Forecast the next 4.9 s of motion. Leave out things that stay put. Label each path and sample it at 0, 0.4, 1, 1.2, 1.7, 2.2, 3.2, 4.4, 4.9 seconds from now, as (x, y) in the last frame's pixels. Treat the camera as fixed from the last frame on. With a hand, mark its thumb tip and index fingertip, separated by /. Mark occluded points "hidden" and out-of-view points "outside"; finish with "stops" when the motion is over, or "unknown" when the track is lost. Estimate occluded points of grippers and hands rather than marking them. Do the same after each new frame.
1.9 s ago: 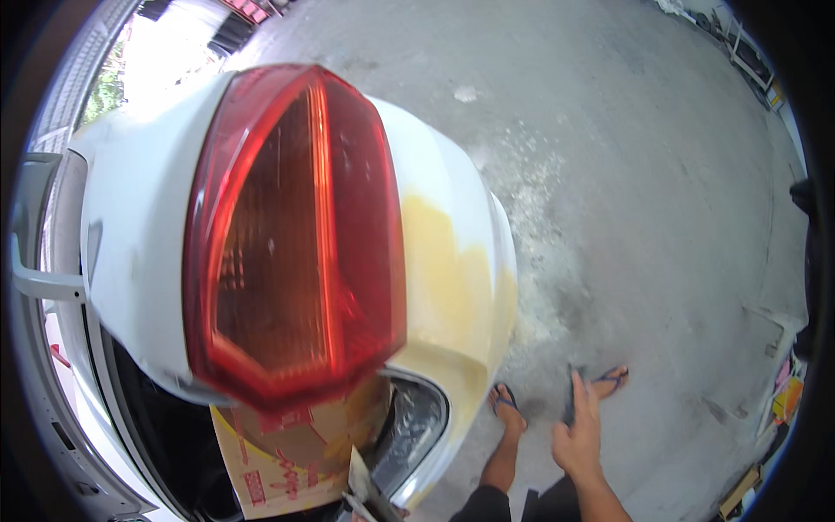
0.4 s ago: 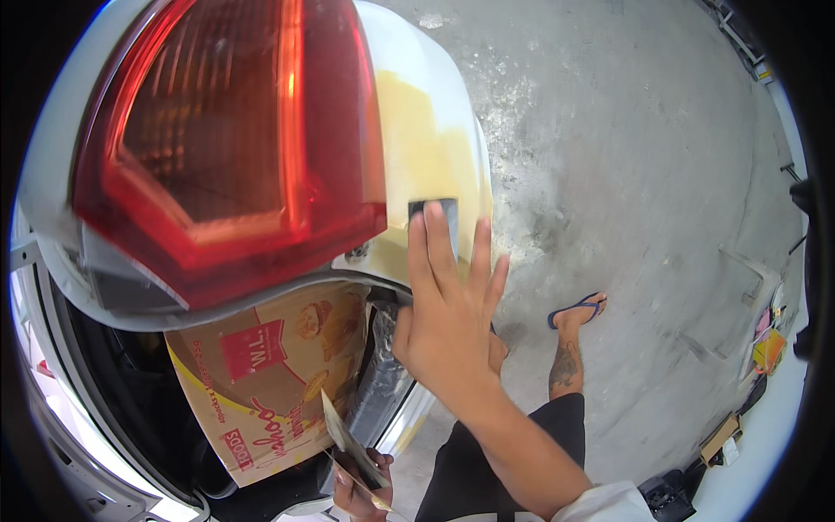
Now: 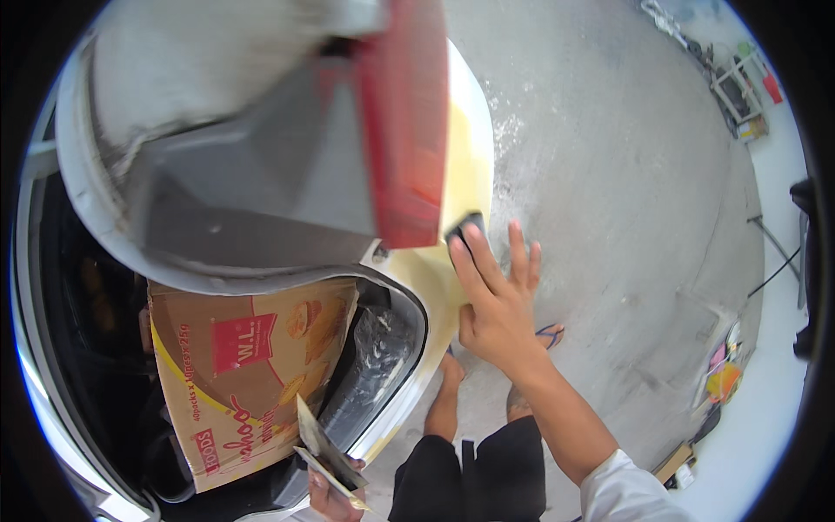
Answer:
metal putty spreaders with yellow filler: (327, 457) (343, 459) (351, 458) (352, 461) (359, 461) (365, 450) (423, 443) (700, 349) (715, 345)
dark folded sandpaper: (465, 232) (482, 222) (506, 207) (508, 218) (512, 200) (497, 226) (524, 296) (702, 359) (673, 345)
flat wooden sanding stick: hidden hidden hidden hidden hidden hidden hidden (710, 375) (717, 360)
left hand: (309, 474)/(322, 466) (318, 471)/(327, 452) (333, 478)/(340, 450) (339, 481)/(344, 457) (344, 482)/(350, 457) (351, 470)/(358, 446) (412, 461)/(419, 443) (703, 344)/(698, 338) (717, 347)/(712, 335)
right hand: (472, 294)/(449, 236) (479, 276)/(441, 230) (517, 252)/(476, 208) (523, 249)/(483, 196) (523, 254)/(478, 205) (499, 260)/(456, 220) (531, 333)/(516, 299) (706, 383)/(703, 378) (711, 366)/(722, 349)

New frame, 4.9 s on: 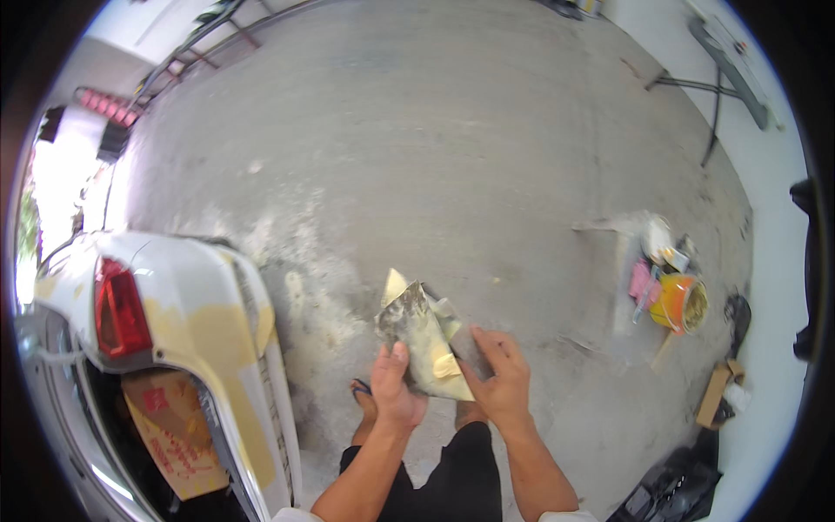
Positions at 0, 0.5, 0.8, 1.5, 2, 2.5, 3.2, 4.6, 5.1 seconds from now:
metal putty spreaders with yellow filler: (420, 339) (265, 402) (114, 375) (131, 296) (119, 297) (124, 354) (156, 417) hidden hidden
dark folded sandpaper: (403, 344) (299, 338) (251, 333) (217, 321) (233, 309) (253, 296) (134, 206) hidden (142, 197)
flat wooden sanding stick: (470, 351) (282, 371) (224, 370) hidden hidden (211, 328) (111, 227) (127, 242) (120, 234)
left hand: (397, 346)/(409, 327) (252, 412)/(258, 394) (108, 383)/(110, 366) (120, 294)/(130, 288) (111, 299)/(119, 291) (127, 378)/(128, 363) (156, 422)/(153, 414) (150, 407)/(157, 405) (149, 405)/(156, 402)
right hand: (458, 364)/(475, 332) (296, 404)/(296, 378) (216, 372)/(224, 353) (184, 346)/(187, 329) (172, 339)/(174, 328) (201, 335)/(212, 322) (107, 209)/(101, 225) (119, 228)/(118, 234) (114, 223)/(114, 228)

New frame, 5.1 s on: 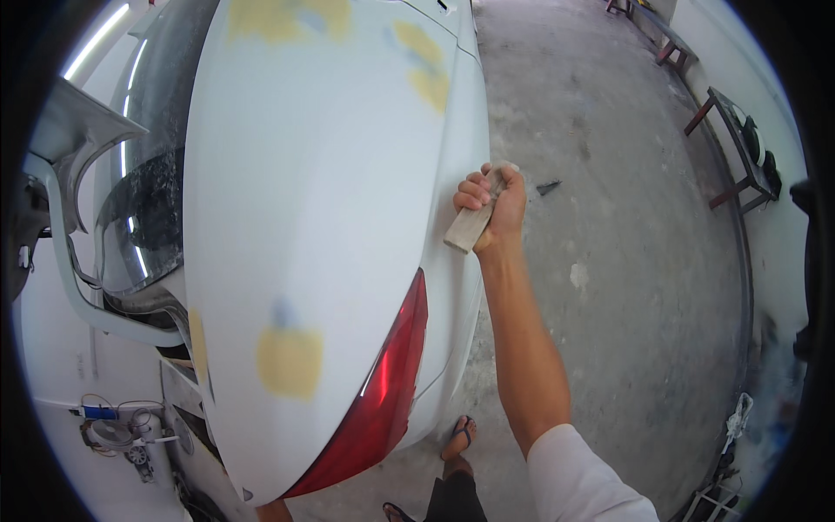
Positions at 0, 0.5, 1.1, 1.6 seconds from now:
flat wooden sanding stick: (475, 214) (456, 233) (452, 250) (471, 379)
right hand: (498, 177)/(487, 179) (476, 182)/(461, 174) (473, 184)/(475, 182) (426, 314)/(446, 279)

